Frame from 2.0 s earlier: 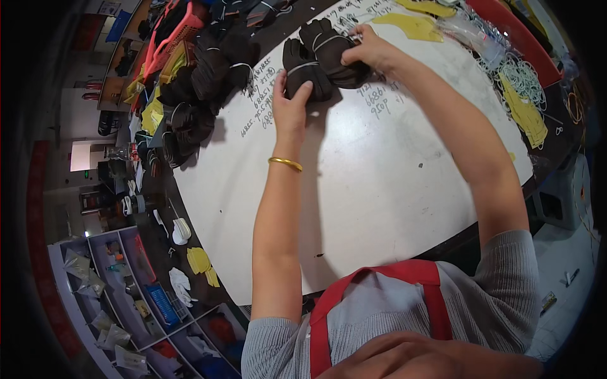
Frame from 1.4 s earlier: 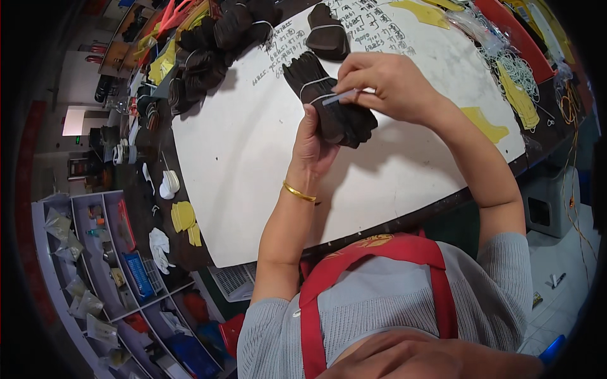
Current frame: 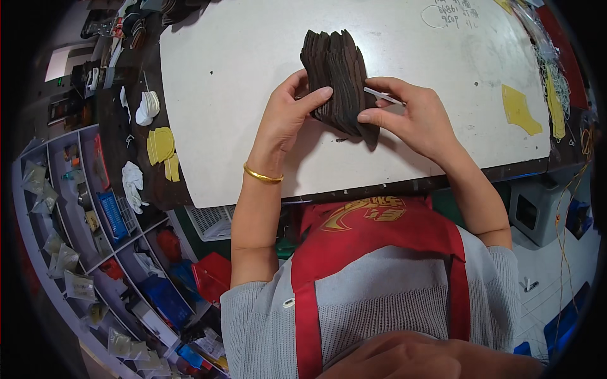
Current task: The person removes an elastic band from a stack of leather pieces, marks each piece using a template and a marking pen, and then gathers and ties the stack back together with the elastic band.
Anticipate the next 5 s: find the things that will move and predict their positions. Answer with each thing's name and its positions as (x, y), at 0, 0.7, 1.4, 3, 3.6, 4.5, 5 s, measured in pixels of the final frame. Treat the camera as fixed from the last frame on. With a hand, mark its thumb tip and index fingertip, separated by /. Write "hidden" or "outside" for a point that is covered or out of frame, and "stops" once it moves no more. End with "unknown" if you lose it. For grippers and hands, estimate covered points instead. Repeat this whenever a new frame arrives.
stack of brown leather pieces: (339, 85) (338, 83) (343, 78) (327, 16) (351, 46) (341, 91) (341, 91)
white marking pen: (382, 96) (373, 102) (368, 97) hidden (505, 114) (513, 111) (464, 158)
yellow slotted template: (519, 110) (519, 110) (519, 110) (519, 110) (519, 110) (480, 108) (436, 124)
brown leather piece: hidden hidden hidden hidden hidden (377, 142) (352, 146)
left hand: (330, 88)/(324, 71) (353, 118)/(327, 74) (350, 118)/(334, 78) (321, 93)/(299, 68) (329, 69)/(324, 19) (355, 172)/(367, 160) (331, 174)/(338, 165)
right hand: (361, 117)/(370, 84) (356, 128)/(372, 79) (357, 116)/(377, 73) (355, 36)/(341, 23) (494, 117)/(496, 112) (503, 138)/(507, 121) (463, 163)/(472, 136)

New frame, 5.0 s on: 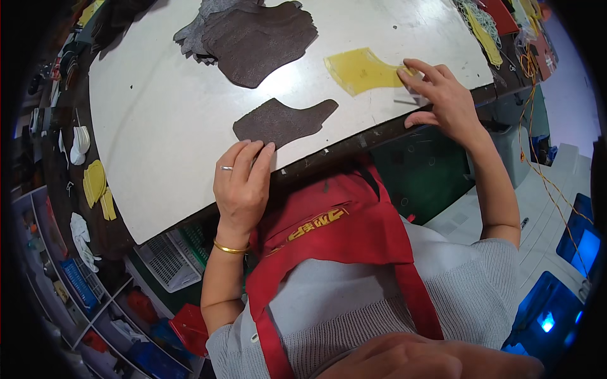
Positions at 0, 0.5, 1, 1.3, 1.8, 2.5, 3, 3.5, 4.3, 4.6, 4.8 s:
white marking pen: (408, 101) (384, 203) (319, 88) (320, 89) (340, 75) (289, 91) (293, 58) (367, 89) (410, 35) (336, 86) (323, 97)
yellow slotted template: (365, 72) (278, 173) (260, 128) (263, 128) (272, 120) (250, 130) (262, 124) (267, 121) (373, 16) (279, 108) (269, 119)
brown leather piece: (280, 121) (271, 121) (234, 135) hidden hidden hidden hidden hidden (340, 37) stops
brown leather piece: hidden hidden hidden hidden hidden hidden hidden hidden (264, 70) (244, 123) (287, 137)
left hand: (264, 160)/(268, 145) (267, 163)/(282, 134) (272, 164)/(265, 149) (276, 164)/(275, 151) (273, 160)/(282, 139) (316, 156)/(306, 129) (314, 147)/(308, 123) (307, 144)/(306, 122) (279, 117)/(274, 94) (279, 154)/(280, 143) (279, 155)/(277, 142)
right hand: (409, 108)/(408, 76) (364, 157)/(349, 147) (304, 110)/(311, 109) (306, 111)/(312, 109) (335, 102)/(336, 96) (263, 115)/(271, 114) (262, 89)/(264, 88) (331, 97)/(344, 92) (398, 37)/(395, 32) (324, 95)/(326, 93) (310, 108)/(313, 105)

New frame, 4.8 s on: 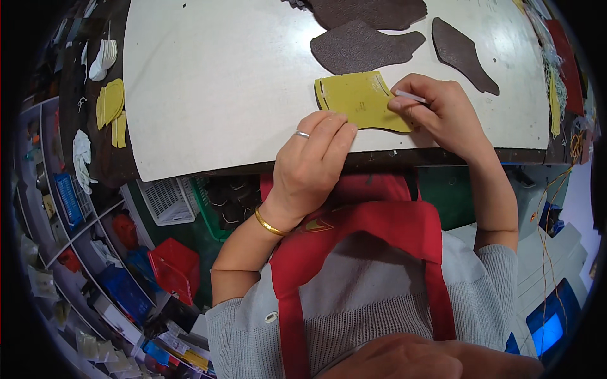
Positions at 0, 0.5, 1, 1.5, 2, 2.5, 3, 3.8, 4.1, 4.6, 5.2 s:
white marking pen: (411, 97) (441, 91) (425, 82) (433, 54) (469, 127) (419, 105) (441, 104) (441, 114) (424, 78) (438, 60) (483, 104)
yellow slotted template: (358, 100) (360, 99) (353, 98) (360, 98) (357, 101) (372, 91) (372, 95) (362, 97) (351, 95) (360, 96) (361, 95)
brown leather piece: (372, 128) (387, 127) hidden hidden hidden (417, 126) (470, 54) stops
brown leather piece: (360, 47) (360, 47) (360, 47) (360, 47) (360, 47) (360, 47) (328, 90) hidden hidden hidden hidden
left hand: (343, 137)/(350, 124) (340, 136)/(359, 110) (375, 150)/(382, 120) (382, 140)/(390, 114) (377, 135)/(389, 113) (377, 130)/(394, 114) (349, 135)/(357, 120) (357, 138)/(387, 114) (384, 147)/(390, 118) (382, 133)/(391, 110) (380, 129)/(397, 110)
right hand: (395, 102)/(396, 99) (423, 107)/(430, 97) (381, 90)/(380, 80) (389, 60)/(382, 57) (437, 112)/(450, 112) (426, 108)/(425, 101) (417, 99)/(415, 93) (432, 110)/(439, 99) (379, 90)/(382, 83) (397, 62)/(391, 63) (448, 97)/(445, 97)

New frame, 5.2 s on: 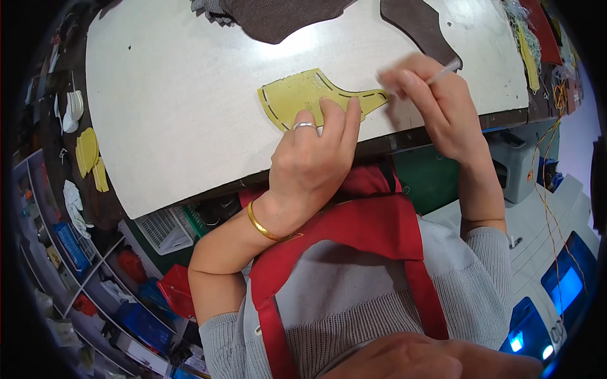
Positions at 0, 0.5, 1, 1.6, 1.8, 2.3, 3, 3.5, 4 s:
white marking pen: (436, 77) (469, 42) (363, 87) (394, 88) (417, 49) (307, 37) (431, 72) (416, 75) (410, 74)
yellow slotted template: (305, 99) (427, 13) (305, 97) (307, 94) (307, 93) (296, 97) (307, 94) (329, 62) (315, 83)
brown leather piece: hidden (409, 35) (413, 19) (413, 19) (413, 19) (413, 19) (413, 19) (413, 19) hidden
brown leather piece: hidden (293, 5) (273, 81) (283, 75) hidden hidden hidden (380, 101) (413, 19)
left hand: (332, 128)/(346, 104) (307, 62)/(302, 46) (301, 138)/(303, 122) (308, 136)/(327, 104) (324, 140)/(336, 107) (348, 138)/(341, 108) (339, 124)/(350, 100) (342, 94)/(344, 84) (303, 136)/(306, 121)
right hand: (393, 79)/(393, 78) (452, 37)/(449, 33) (349, 92)/(355, 86) (379, 89)/(385, 75) (380, 57)/(384, 47) (276, 57)/(284, 53) (395, 73)/(404, 76) (395, 72)/(397, 68) (380, 81)/(375, 79)

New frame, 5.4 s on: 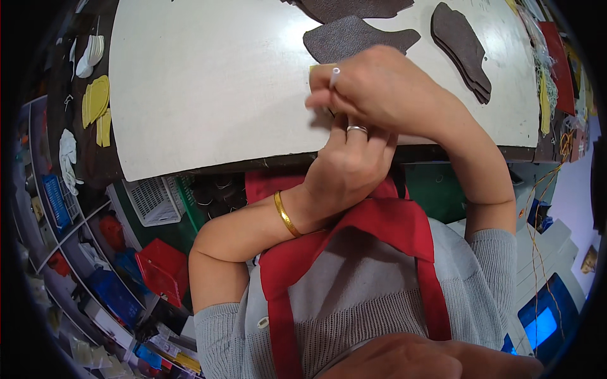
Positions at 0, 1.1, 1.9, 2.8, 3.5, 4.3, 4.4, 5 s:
white marking pen: (334, 79) (438, 96) (492, 68) (437, 87) (393, 80) (443, 94) (468, 108) (446, 92)
yellow slotted template: (321, 76) (348, 89) (457, 43) (364, 87) (341, 82) (357, 89) (360, 88) (389, 65)
brown leather piece: hidden hidden (464, 76) (468, 49) stops
brown leather piece: (349, 37) (349, 37) (415, 34) (387, 119) hidden hidden hidden (424, 109)
left hand: (379, 147)/(381, 115) (377, 129)/(396, 113) (402, 56)/(409, 44) (346, 125)/(366, 102) (388, 146)/(395, 113) (389, 130)/(396, 113) (388, 126)/(405, 110) (386, 104)/(394, 91)
right hand: (317, 93)/(329, 81) (408, 92)/(422, 88) (480, 69)/(478, 67) (426, 92)/(427, 86) (363, 85)/(367, 85) (413, 88)/(424, 86) (432, 98)/(444, 99) (430, 87)/(430, 80)

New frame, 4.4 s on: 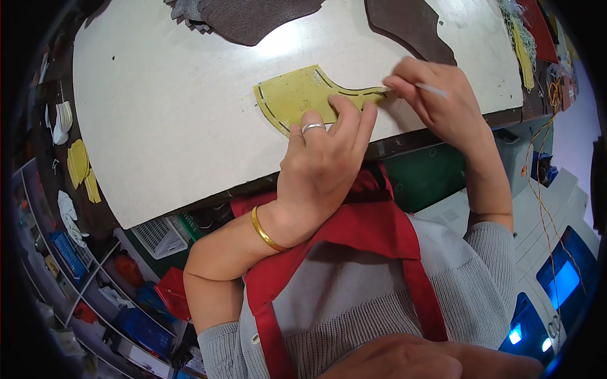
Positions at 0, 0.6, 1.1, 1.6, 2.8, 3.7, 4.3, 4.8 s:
white marking pen: (425, 88) (397, 75) (388, 71) (359, 72) (354, 23) (366, 61) (479, 51) (346, 106)
yellow slotted template: (302, 98) (324, 65) (317, 86) (296, 100) (299, 99) (300, 97) (399, 12) (286, 107)
brown leather piece: hidden (371, 104) (398, 20) (398, 20) (398, 20) (398, 20) hidden hidden
brown leather piece: hidden hidden (263, 102) (331, 123) hidden hidden (386, 43) (392, 23)
brown leather piece: hidden hidden hidden hidden hidden hidden (294, 84) (314, 136)
left hand: (340, 130)/(355, 107) (329, 109)/(334, 92) (294, 143)/(302, 128) (289, 143)/(299, 115) (342, 137)/(345, 111) (332, 129)/(346, 111) (283, 122)/(285, 105) (277, 148)/(279, 129)
right hand: (380, 87)/(396, 84) (376, 76)/(377, 67) (363, 75)/(362, 66) (350, 82)/(352, 73) (303, 48)/(303, 46) (366, 68)/(367, 64) (437, 41)/(430, 32) (332, 106)/(336, 98)

